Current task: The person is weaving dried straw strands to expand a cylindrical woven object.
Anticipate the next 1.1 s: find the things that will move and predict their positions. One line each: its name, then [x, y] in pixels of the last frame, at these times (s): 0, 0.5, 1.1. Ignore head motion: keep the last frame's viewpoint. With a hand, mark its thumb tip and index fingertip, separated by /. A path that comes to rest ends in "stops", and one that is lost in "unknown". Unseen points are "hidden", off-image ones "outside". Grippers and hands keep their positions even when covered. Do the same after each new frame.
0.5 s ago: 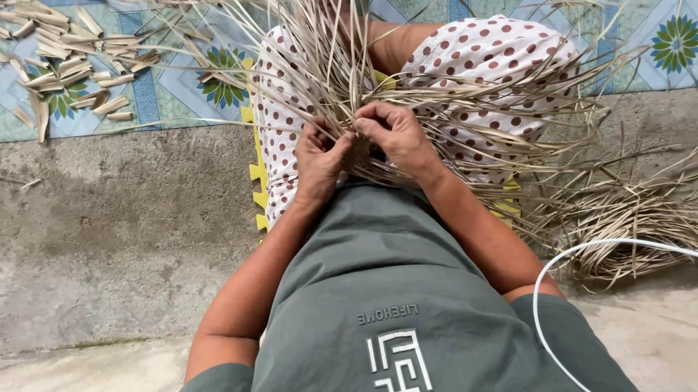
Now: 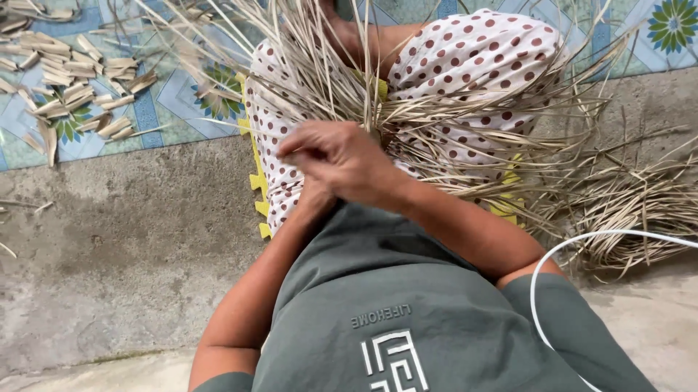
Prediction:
woven straw cylinder with loose ends: [371, 136] [366, 146] [369, 120]
dried straw strand: [300, 155] [314, 172] [276, 173]
left hand: [357, 147]/[354, 157] [359, 159]/[352, 162] [331, 173]/[336, 160]
right hand: [295, 160]/[276, 156] [233, 214]/[230, 212] [325, 159]/[314, 151]

